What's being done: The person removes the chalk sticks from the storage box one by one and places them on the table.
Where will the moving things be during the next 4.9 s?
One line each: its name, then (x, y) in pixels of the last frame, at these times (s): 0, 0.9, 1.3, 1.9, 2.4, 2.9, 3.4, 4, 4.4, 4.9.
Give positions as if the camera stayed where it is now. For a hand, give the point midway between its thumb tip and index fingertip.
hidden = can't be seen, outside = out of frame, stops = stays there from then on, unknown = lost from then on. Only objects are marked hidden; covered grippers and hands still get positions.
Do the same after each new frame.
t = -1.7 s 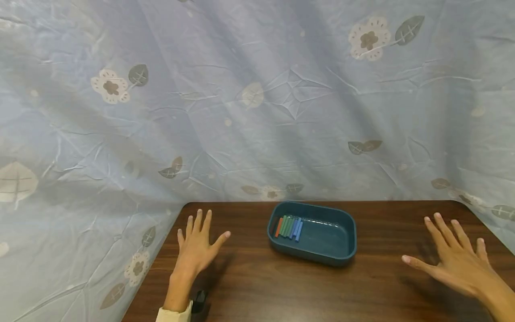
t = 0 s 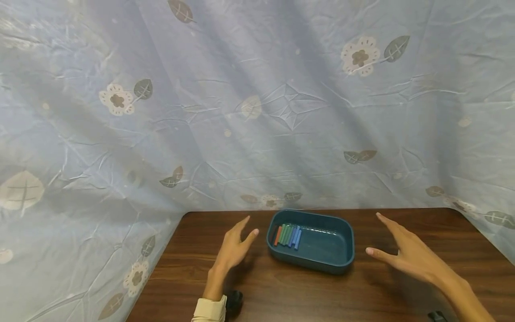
left hand: (253, 222) (262, 221) (264, 222) (267, 225) (269, 228) stops
right hand: (371, 229) (345, 224) (334, 222) (323, 219) (310, 220) (303, 223) (299, 228) (298, 236) stops

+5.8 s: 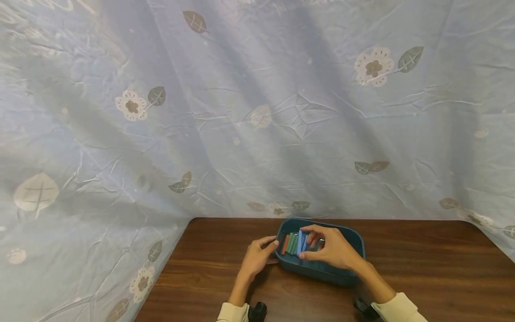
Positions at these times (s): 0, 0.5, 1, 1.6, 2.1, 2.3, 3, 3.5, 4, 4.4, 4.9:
light blue chalk stick: (299, 243) (301, 262) (300, 270) (297, 295) (301, 298) (302, 302) (302, 308) stops
right hand: (299, 241) (300, 258) (300, 267) (295, 291) (299, 295) (300, 298) (298, 306) (298, 305) (299, 275) (304, 240) (306, 225)

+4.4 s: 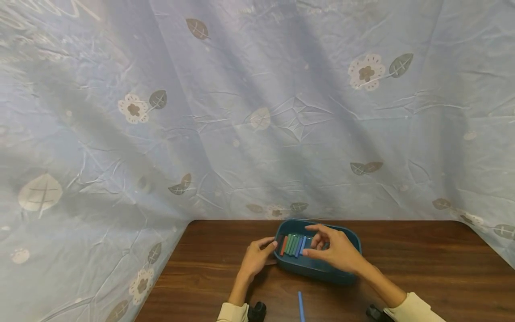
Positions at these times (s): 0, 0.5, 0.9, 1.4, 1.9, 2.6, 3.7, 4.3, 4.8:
light blue chalk stick: (303, 244) (303, 244) (303, 244) (303, 244) (303, 244) (302, 246) (302, 233) (304, 237) (306, 260)
right hand: (303, 239) (305, 225) (302, 228) (300, 238) (302, 243) (301, 245) (302, 232) (304, 237) (305, 258)

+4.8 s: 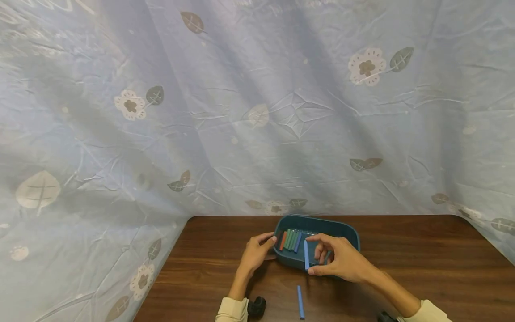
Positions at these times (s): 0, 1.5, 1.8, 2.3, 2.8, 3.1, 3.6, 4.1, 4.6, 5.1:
light blue chalk stick: (307, 255) (306, 301) stops
right hand: (306, 253) (304, 298) (303, 299) (302, 300) (304, 298) (304, 286) (305, 274) (307, 247) (303, 227) (299, 226)

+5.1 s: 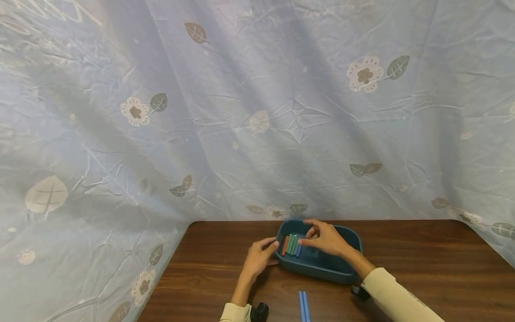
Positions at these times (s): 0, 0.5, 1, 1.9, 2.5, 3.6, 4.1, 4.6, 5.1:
darker blue chalk stick: (299, 249) (299, 249) (299, 249) (301, 246) (301, 240) (304, 241) (306, 249) (308, 260) (313, 285)
right hand: (300, 231) (299, 237) (299, 241) (299, 246) (300, 239) (302, 239) (304, 246) (307, 259) (311, 282)

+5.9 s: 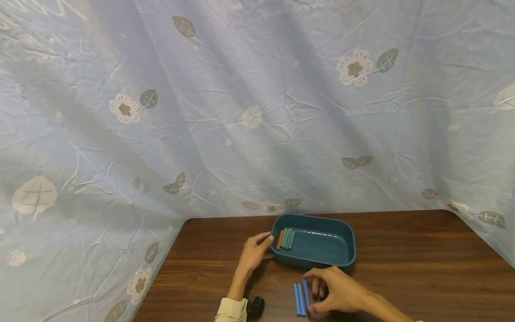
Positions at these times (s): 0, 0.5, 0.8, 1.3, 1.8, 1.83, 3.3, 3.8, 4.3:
right hand: (304, 290) (303, 296) (303, 297) (303, 296) (302, 284) (302, 284) (298, 235) (294, 230) (292, 234)

